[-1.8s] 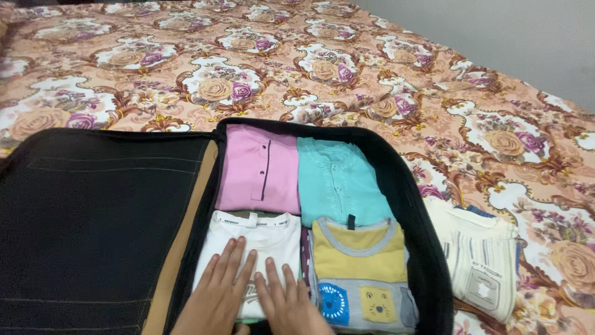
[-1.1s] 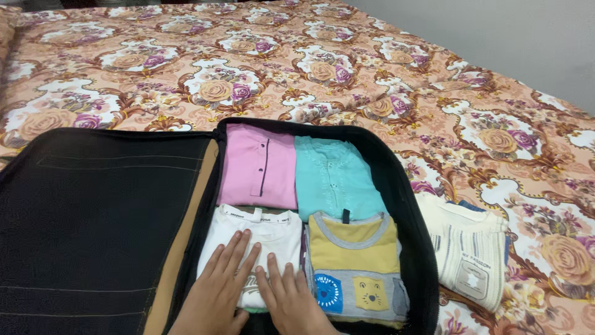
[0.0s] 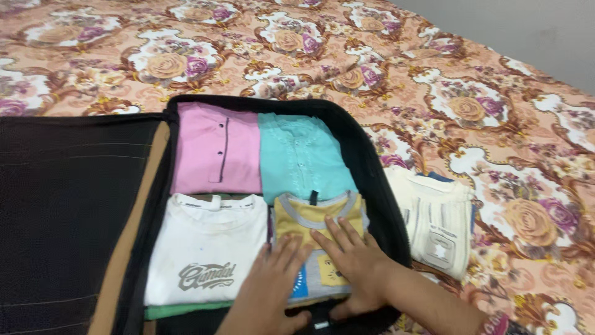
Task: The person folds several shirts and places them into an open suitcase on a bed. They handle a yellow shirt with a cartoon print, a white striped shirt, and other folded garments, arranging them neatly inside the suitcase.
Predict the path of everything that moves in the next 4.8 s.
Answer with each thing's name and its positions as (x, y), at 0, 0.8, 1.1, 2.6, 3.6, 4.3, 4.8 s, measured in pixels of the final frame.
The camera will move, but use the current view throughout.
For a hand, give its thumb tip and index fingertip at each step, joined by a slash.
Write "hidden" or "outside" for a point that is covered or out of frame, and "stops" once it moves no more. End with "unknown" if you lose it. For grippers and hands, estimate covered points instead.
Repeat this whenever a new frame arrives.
cream striped shirt bundled with blue shorts: (431, 221) (431, 221) (431, 221) (431, 221) (419, 203) (422, 189) (482, 188)
left hand: (307, 311)/(305, 243) (304, 243)/(295, 208) (305, 244)/(295, 210) (361, 192)/(354, 184) (408, 207)/(407, 204) (402, 223)/(411, 175) (451, 175)/(458, 171)
right hand: (342, 312)/(320, 233) (308, 237)/(320, 194) (307, 238)/(318, 193) (381, 175)/(374, 159) (420, 258)/(429, 198) (470, 197)/(444, 184) (519, 207)/(503, 178)

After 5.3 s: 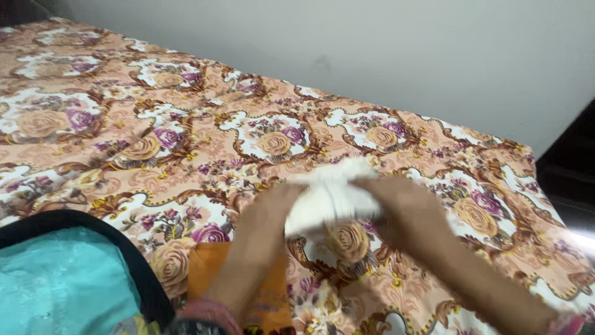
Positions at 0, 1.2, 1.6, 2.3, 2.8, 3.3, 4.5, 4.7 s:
cream striped shirt bundled with blue shorts: (333, 197) (332, 279) (336, 275) (334, 265) (332, 261) (330, 261) (334, 247) (331, 245)
left hand: (287, 211)/(304, 191) (318, 334)/(326, 286) (321, 320)/(328, 291) (309, 260)/(302, 267) (313, 250)/(299, 232) (311, 283)/(319, 262) (324, 245)/(309, 236) (323, 238)/(310, 233)
right hand: (375, 214)/(354, 187) (368, 334)/(350, 289) (375, 322)/(357, 296) (361, 263)/(352, 256) (356, 259)/(354, 229) (352, 307)/(335, 267) (347, 248)/(344, 235) (338, 226)/(341, 230)

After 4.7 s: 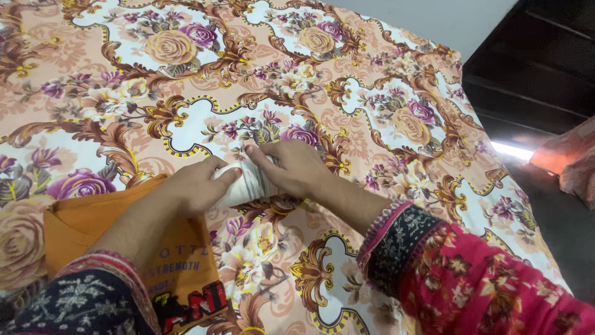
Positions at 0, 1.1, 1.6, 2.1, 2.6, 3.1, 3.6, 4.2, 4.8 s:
cream striped shirt bundled with blue shorts: (247, 181) (255, 183) (254, 184) (256, 182) (254, 183) (256, 188) (183, 175) hidden hidden
left hand: (239, 171)/(226, 167) (245, 159)/(213, 180) (251, 170)/(222, 179) (245, 158)/(226, 174) (246, 164)/(225, 175) (240, 165)/(228, 181) (131, 141)/(117, 166) unknown
right hand: (254, 156)/(261, 160) (255, 151)/(270, 162) (268, 160)/(273, 158) (264, 153)/(272, 163) (264, 156)/(271, 160) (256, 156)/(282, 167) (188, 125)/(212, 148) unknown

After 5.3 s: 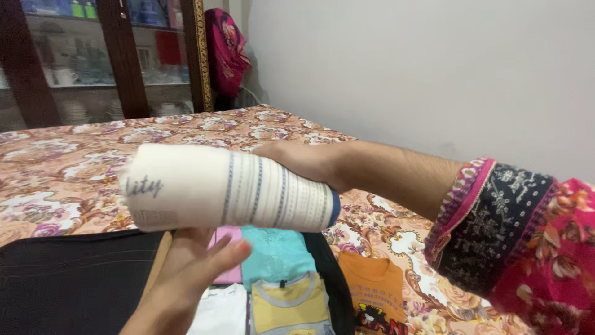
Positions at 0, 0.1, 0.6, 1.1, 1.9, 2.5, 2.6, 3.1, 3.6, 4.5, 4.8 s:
cream striped shirt bundled with blue shorts: (230, 190) (231, 202) (220, 213) (162, 225) (153, 222) (173, 229) (180, 225) (233, 198) (249, 240) (220, 266) (223, 254)
left hand: (241, 246)/(221, 200) (240, 231)/(225, 204) (230, 202)/(238, 193) (153, 189)/(163, 197) (121, 193)/(160, 189) (157, 206)/(193, 201) (164, 208)/(205, 198) (203, 227)/(228, 231) (262, 273)/(249, 164) (225, 248)/(192, 268) (217, 220)/(193, 254)
right hand: (251, 159)/(245, 184) (244, 167)/(238, 205) (224, 197)/(225, 259) (207, 158)/(203, 160) (217, 245)/(156, 186) (216, 235)/(176, 191) (219, 228)/(181, 185) (265, 236)/(233, 161) (272, 258)/(244, 223) (233, 220)/(230, 237) (246, 212)/(246, 221)

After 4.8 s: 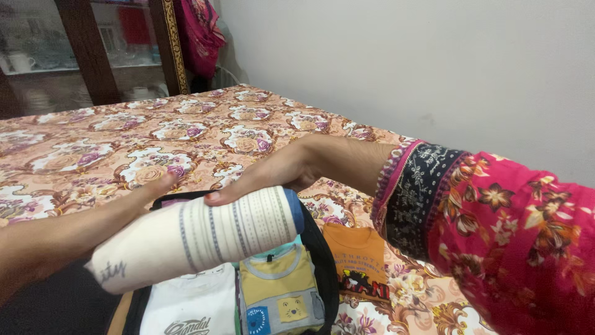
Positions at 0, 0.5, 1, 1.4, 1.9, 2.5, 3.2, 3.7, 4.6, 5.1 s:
cream striped shirt bundled with blue shorts: (197, 239) (204, 239) (163, 277) (131, 300) (3, 328) outside outside outside outside outside
left hand: (189, 206)/(167, 242) (171, 186)/(161, 235) (128, 224)/(127, 281) (94, 244)/(101, 302) outside outside outside outside outside/(16, 311) outside/(14, 329)
right hand: (214, 194)/(220, 206) (204, 193)/(214, 221) (125, 257)/(162, 290) (83, 291)/(145, 289) outside/(72, 311) (51, 315)/outside (113, 294)/(92, 323) (125, 319)/outside outside/(50, 301) outside

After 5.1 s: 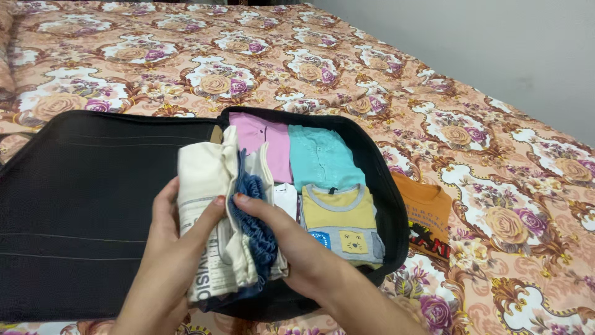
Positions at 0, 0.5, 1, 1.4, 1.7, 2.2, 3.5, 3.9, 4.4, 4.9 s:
cream striped shirt bundled with blue shorts: (231, 221) (231, 225) (227, 228) (243, 231) (246, 237) (231, 231) (222, 244) (229, 235) (217, 234) (179, 226)
left hand: (216, 202)/(188, 188) (224, 208)/(182, 187) (206, 219)/(180, 187) (197, 206)/(214, 215) (228, 228)/(222, 219) (224, 230)/(212, 199) (208, 214)/(190, 207) (210, 210)/(196, 198) (194, 205)/(221, 210) (151, 201)/(176, 165)
right hand: (241, 200)/(219, 205) (233, 211)/(230, 184) (254, 205)/(251, 166) (276, 201)/(265, 167) (274, 197)/(265, 162) (269, 212)/(253, 160) (245, 207)/(229, 196) (248, 218)/(245, 207) (221, 244)/(211, 203) (207, 296)/(234, 180)

